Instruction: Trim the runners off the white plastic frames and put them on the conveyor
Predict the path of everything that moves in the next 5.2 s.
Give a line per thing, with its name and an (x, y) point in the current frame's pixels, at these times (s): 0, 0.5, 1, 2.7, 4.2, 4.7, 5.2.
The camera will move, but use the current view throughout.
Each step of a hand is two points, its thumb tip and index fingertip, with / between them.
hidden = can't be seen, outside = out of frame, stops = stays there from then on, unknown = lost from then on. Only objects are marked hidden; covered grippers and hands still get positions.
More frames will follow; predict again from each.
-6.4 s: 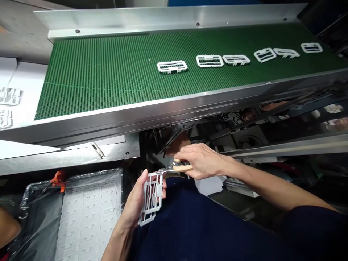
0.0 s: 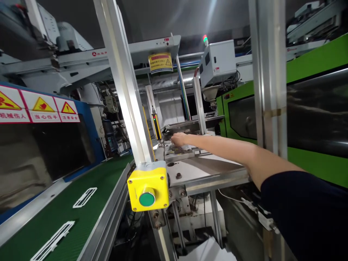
white plastic frame: hidden hidden outside (190, 150) (174, 152) hidden hidden
right hand: (173, 148)/(174, 145) (177, 147)/(178, 146) (171, 142)/(170, 140) (200, 150)/(202, 152) (184, 143)/(179, 139) unknown

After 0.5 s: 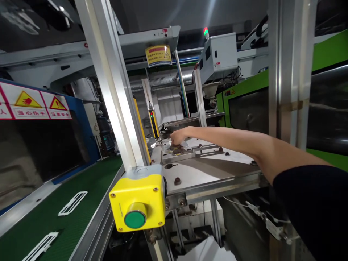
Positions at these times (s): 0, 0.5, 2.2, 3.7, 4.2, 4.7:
white plastic frame: hidden outside (193, 153) (173, 153) hidden hidden
right hand: (176, 146)/(177, 145) (169, 141)/(168, 138) (205, 154)/(208, 155) (184, 143)/(179, 138) unknown

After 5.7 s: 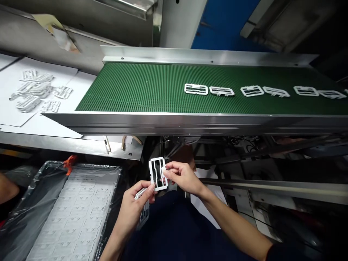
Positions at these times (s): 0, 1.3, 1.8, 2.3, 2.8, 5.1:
wooden-handled cutting pliers: (127, 141) (127, 141) (124, 141) (137, 165) (157, 185) outside
stack of white plastic frames: (142, 204) (125, 193) (102, 209) (111, 201) (125, 198) hidden
white plastic frame: (158, 174) (149, 213) (145, 216) (148, 214) (152, 214) hidden
left hand: (153, 184)/(153, 189) (139, 187)/(139, 194) (112, 197)/(115, 207) (122, 192)/(122, 201) (136, 191)/(133, 200) unknown
right hand: (164, 173)/(163, 173) (148, 196)/(142, 194) (114, 148)/(126, 140) (142, 167)/(136, 168) (170, 189)/(160, 180) unknown

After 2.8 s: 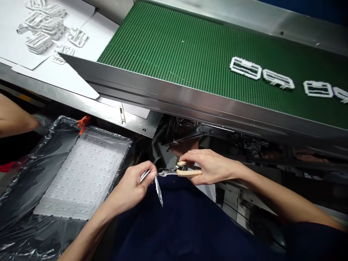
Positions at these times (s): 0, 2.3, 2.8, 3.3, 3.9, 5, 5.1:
wooden-handled cutting pliers: (178, 171) hidden hidden (207, 165) (200, 152) (193, 164) (193, 164)
stack of white plastic frames: (145, 175) hidden hidden (187, 161) (166, 161) (160, 182) (160, 183)
white plastic frame: (159, 191) hidden hidden (191, 167) (178, 157) (163, 175) (163, 176)

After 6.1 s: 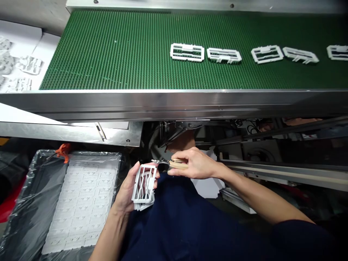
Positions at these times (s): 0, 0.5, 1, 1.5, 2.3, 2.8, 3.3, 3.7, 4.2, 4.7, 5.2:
wooden-handled cutting pliers: (171, 163) (177, 152) (166, 159) (165, 161) (161, 166) (189, 158) (203, 163) (191, 148) (181, 151) (179, 156) (178, 175)
stack of white plastic frames: (144, 191) (144, 185) (144, 177) (143, 178) (144, 177) (111, 26) (141, 4) (134, 152) (120, 190) (126, 176) (140, 186)
white plastic frame: (144, 183) (144, 177) (144, 168) (144, 170) (145, 175) hidden hidden hidden hidden hidden hidden
white plastic frame: (187, 52) (187, 52) (187, 52) (187, 52) (187, 52) (187, 52) (187, 14) (165, 160) (158, 165) (158, 171) (160, 194)
left hand: (141, 163)/(156, 166) (138, 160)/(151, 155) (134, 155)/(143, 148) (134, 157)/(143, 150) (139, 155)/(146, 152) (155, 51)/(150, 37) (188, 6)/outside (159, 152)/(155, 156) (141, 170)/(143, 166) (140, 168)/(138, 177) (157, 181)/(157, 188)
right hand: (170, 174)/(179, 168) (173, 161)/(179, 158) (159, 173)/(162, 169) (156, 178)/(161, 171) (156, 181)/(158, 176) (182, 164)/(185, 160) (194, 163)/(197, 163) (178, 164)/(185, 157) (169, 162)/(174, 159) (168, 168)/(173, 164) (175, 187)/(172, 177)

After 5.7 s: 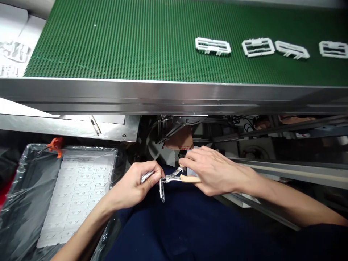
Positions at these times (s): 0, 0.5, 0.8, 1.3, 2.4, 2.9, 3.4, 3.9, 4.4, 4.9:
wooden-handled cutting pliers: (179, 176) (180, 177) (180, 176) (180, 175) (185, 162) (183, 165) (186, 167) (188, 154) (182, 153) (179, 152)
stack of white plastic frames: (147, 176) (152, 174) (152, 173) (153, 172) (148, 181) (149, 188) (152, 189) (151, 179) (151, 169) (149, 167)
white plastic frame: (162, 190) (165, 189) (165, 188) (165, 189) (158, 178) (160, 186) (162, 189) (160, 177) (158, 164) (156, 161)
left hand: (163, 172)/(160, 181) (167, 171)/(163, 181) (166, 171)/(161, 181) (168, 171)/(162, 179) (156, 158)/(166, 158) (160, 168)/(170, 169) (163, 172)/(173, 169) (156, 160)/(164, 155) (152, 148)/(159, 143) (148, 146)/(157, 141)
right hand: (192, 177)/(186, 170) (202, 173)/(196, 171) (204, 173)/(198, 172) (204, 171)/(199, 172) (188, 165)/(186, 158) (190, 167)/(187, 160) (195, 169)/(193, 166) (182, 163)/(186, 162) (174, 164)/(178, 162) (170, 166)/(174, 161)

